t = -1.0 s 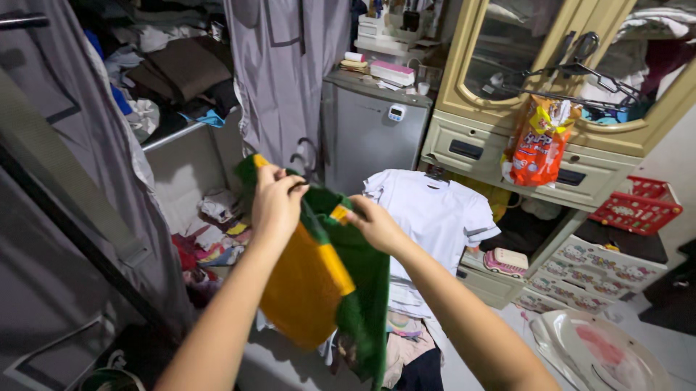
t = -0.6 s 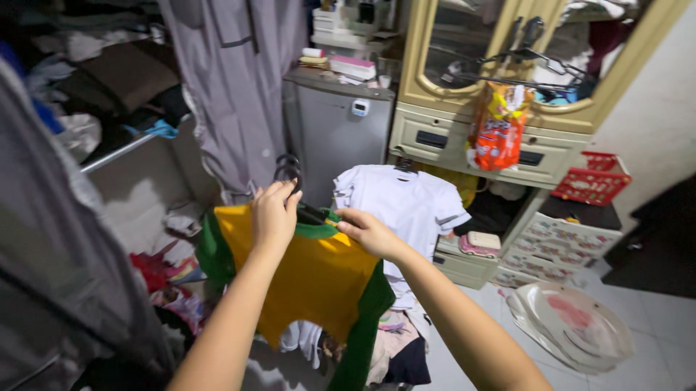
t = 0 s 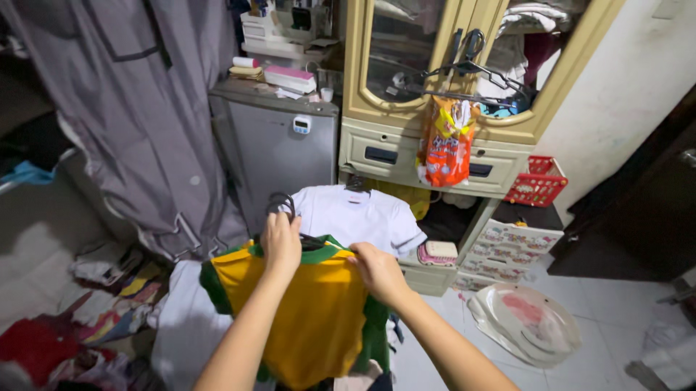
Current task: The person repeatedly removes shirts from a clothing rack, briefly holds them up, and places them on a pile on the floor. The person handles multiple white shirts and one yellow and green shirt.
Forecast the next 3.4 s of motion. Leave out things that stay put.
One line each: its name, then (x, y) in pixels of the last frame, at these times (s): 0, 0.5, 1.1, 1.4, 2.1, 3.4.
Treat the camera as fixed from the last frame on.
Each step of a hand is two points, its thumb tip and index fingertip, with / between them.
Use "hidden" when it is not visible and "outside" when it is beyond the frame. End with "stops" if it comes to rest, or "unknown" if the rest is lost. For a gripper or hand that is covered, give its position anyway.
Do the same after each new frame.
yellow and green shirt on a black hanger: (304, 310) (336, 258) (350, 253) stops
left hand: (300, 218)/(288, 220) (291, 239)/(272, 229) (327, 262)/(313, 237) (329, 264)/(316, 242) (309, 259)/(295, 243) (308, 215)/(301, 224)
right hand: (348, 260)/(351, 250) (390, 208)/(389, 204) (371, 217)/(378, 200) (367, 226)/(374, 209) (372, 247)/(368, 223) (368, 241)/(369, 219)

